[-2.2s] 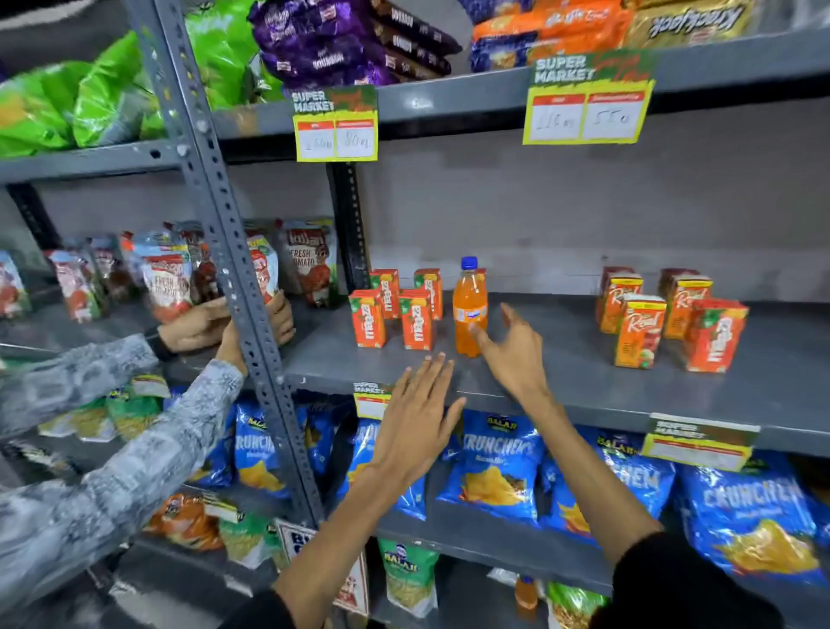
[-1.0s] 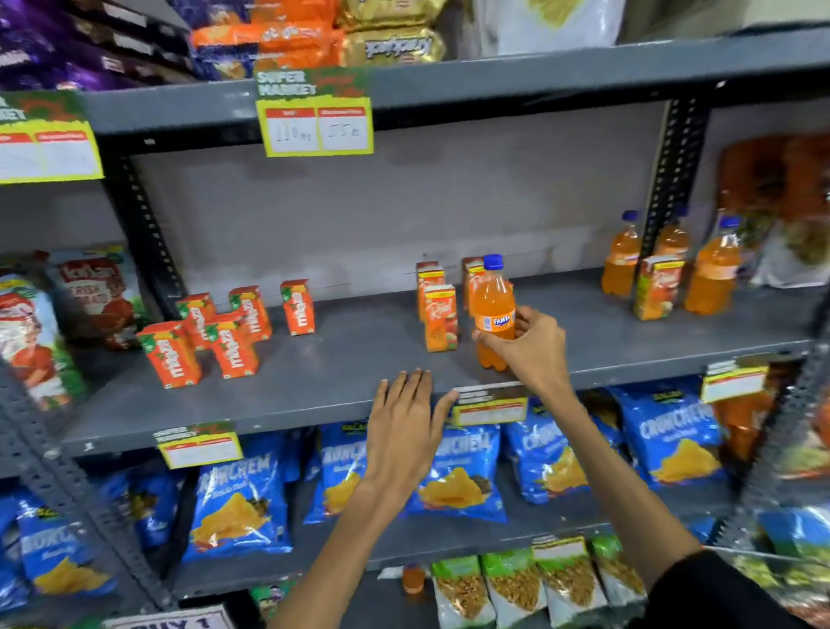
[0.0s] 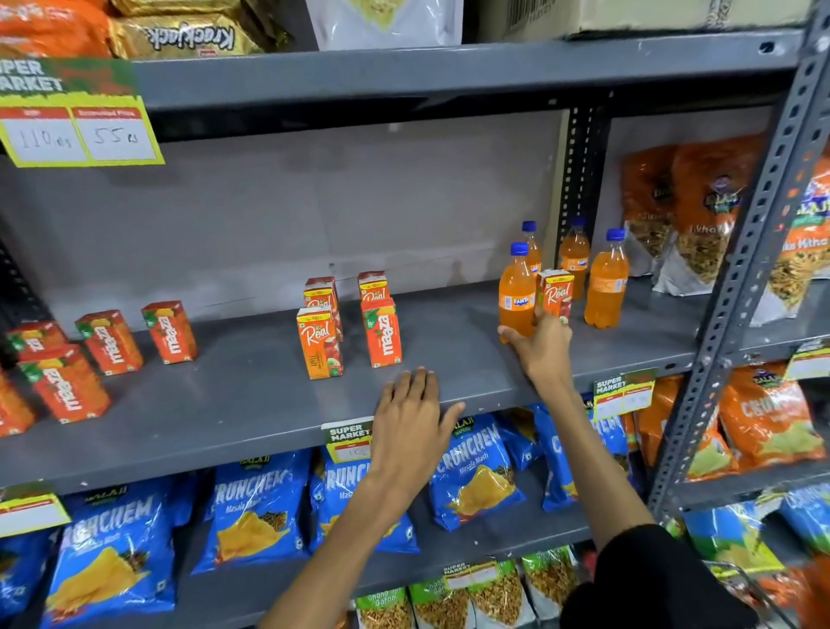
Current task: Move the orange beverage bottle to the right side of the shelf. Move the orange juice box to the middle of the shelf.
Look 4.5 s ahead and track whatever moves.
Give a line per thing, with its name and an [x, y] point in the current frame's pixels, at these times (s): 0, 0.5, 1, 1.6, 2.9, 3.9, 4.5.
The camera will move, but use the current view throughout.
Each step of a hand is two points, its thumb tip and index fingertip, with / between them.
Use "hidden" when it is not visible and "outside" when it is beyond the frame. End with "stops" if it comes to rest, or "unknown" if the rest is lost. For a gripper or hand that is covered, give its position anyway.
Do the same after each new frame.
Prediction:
Maaza juice box: [381, 332] [381, 332] [382, 333] [273, 360] [135, 372] stops
Real juice box: [555, 294] [555, 294] [555, 294] [555, 294] hidden [555, 299] [554, 323]
left hand: [459, 401]/[428, 375] [412, 417]/[381, 391] [367, 430]/[338, 394] [257, 460]/[231, 430] [170, 471]/[156, 440] [443, 399]/[426, 380] [433, 404]/[417, 384]
right hand: [501, 327]/[523, 311] [424, 354]/[455, 327] [373, 350]/[392, 335] [270, 381]/[281, 358] [182, 393]/[205, 371] [544, 319]/[557, 300] [540, 342]/[559, 325]

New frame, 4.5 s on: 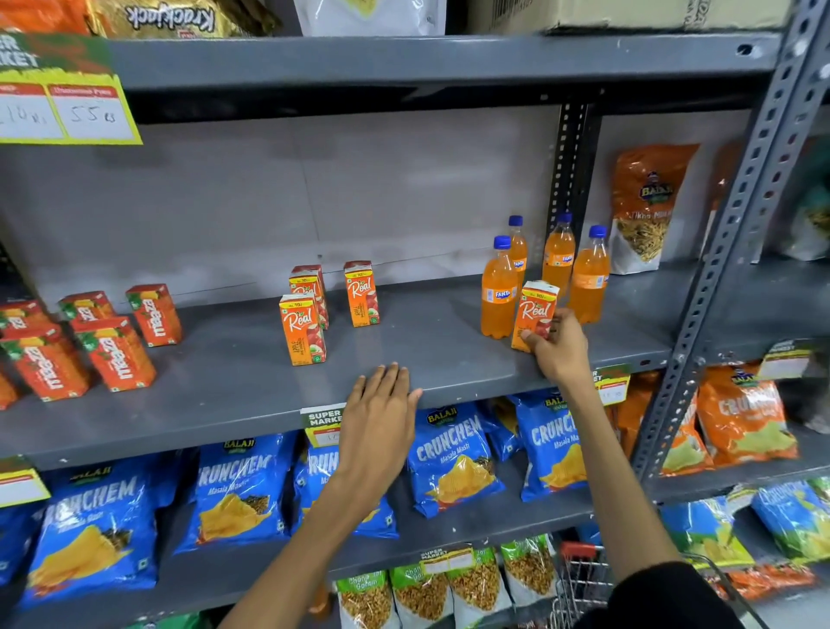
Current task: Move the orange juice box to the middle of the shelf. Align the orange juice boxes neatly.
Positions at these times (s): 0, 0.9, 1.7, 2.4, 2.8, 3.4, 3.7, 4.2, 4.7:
Real juice box: [534, 316] [374, 321] stops
left hand: [411, 392]/[397, 372] [364, 399]/[341, 377] [40, 390]/[32, 378] [60, 386]/[27, 382] [56, 387]/[25, 383] [75, 389]/[38, 369] [273, 367]/[255, 357] [323, 352]/[283, 338] [326, 351]/[286, 336]
right hand: [520, 335]/[539, 319] [369, 341]/[379, 319] [185, 368]/[190, 347] [98, 388]/[144, 364] [87, 385]/[139, 358] [158, 380]/[189, 355] [343, 349]/[355, 336] [356, 353]/[386, 330] [352, 350]/[379, 332]

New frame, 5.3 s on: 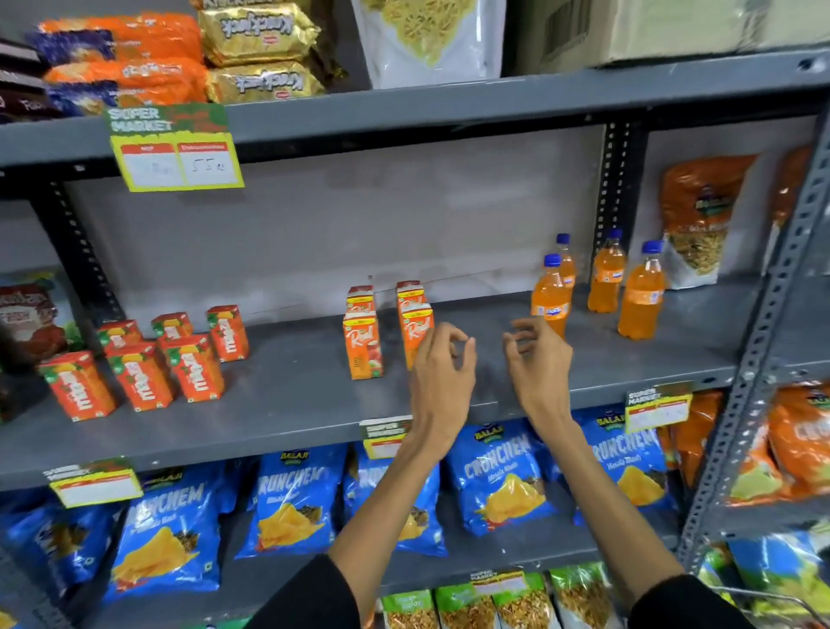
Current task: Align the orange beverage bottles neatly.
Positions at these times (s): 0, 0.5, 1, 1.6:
orange Fanta bottle: [550, 296] [548, 302] [590, 295] [588, 295]
left hand: [469, 341]/[462, 342] [574, 341]/[544, 320] [621, 331]/[580, 308] [618, 332]/[579, 310]
right hand: [509, 334]/[516, 324] [628, 328]/[676, 309] [634, 329]/[652, 309] [634, 329]/[654, 307]

